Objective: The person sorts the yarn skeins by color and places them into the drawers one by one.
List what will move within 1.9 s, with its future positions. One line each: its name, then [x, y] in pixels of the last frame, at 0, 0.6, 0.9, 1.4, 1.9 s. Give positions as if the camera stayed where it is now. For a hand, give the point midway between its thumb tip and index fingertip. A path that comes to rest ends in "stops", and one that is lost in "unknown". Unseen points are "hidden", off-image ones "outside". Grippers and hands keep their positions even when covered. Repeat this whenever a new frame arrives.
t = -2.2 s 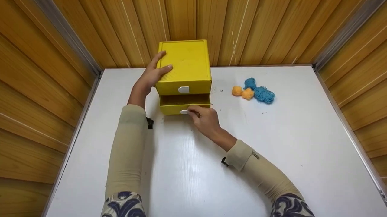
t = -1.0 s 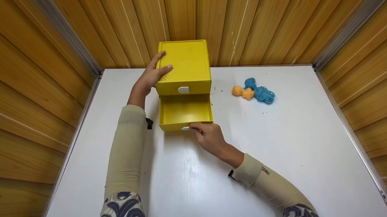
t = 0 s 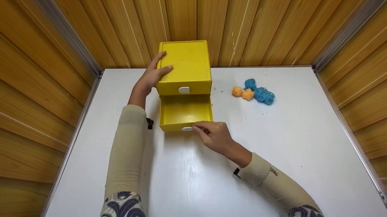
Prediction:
right hand: [197, 129] [221, 113] [232, 105] [250, 95] [249, 96]

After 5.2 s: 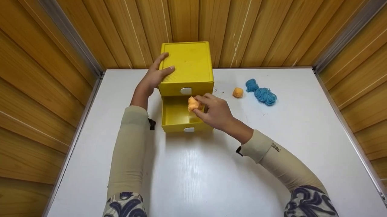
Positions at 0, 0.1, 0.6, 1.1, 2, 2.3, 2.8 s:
lumpy orange yarn skein: [193, 104] [191, 106] [184, 112] [181, 114] stops
right hand: [196, 107] [193, 109] [185, 114] [180, 115] [181, 113] [195, 106] [228, 107]

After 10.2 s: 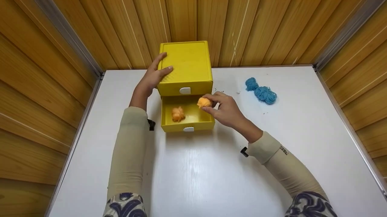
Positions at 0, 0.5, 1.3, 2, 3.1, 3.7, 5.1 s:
round orange yarn ball: [204, 103] [191, 108] stops
right hand: [205, 106] [193, 111] [194, 116] [200, 111] [197, 133] [194, 133] [193, 129]

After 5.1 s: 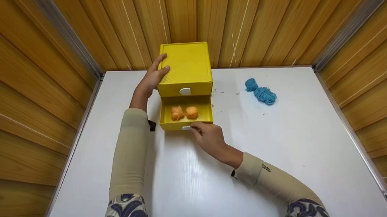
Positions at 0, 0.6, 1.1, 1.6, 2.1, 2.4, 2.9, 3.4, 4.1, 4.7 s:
yellow plastic drawer with white handle: [186, 120] [185, 118] [186, 114] [185, 108] [185, 103] stops
right hand: [193, 130] [192, 126] [193, 120] [193, 112] [193, 105] [193, 105] [193, 105] [193, 105] [195, 107] [195, 115]

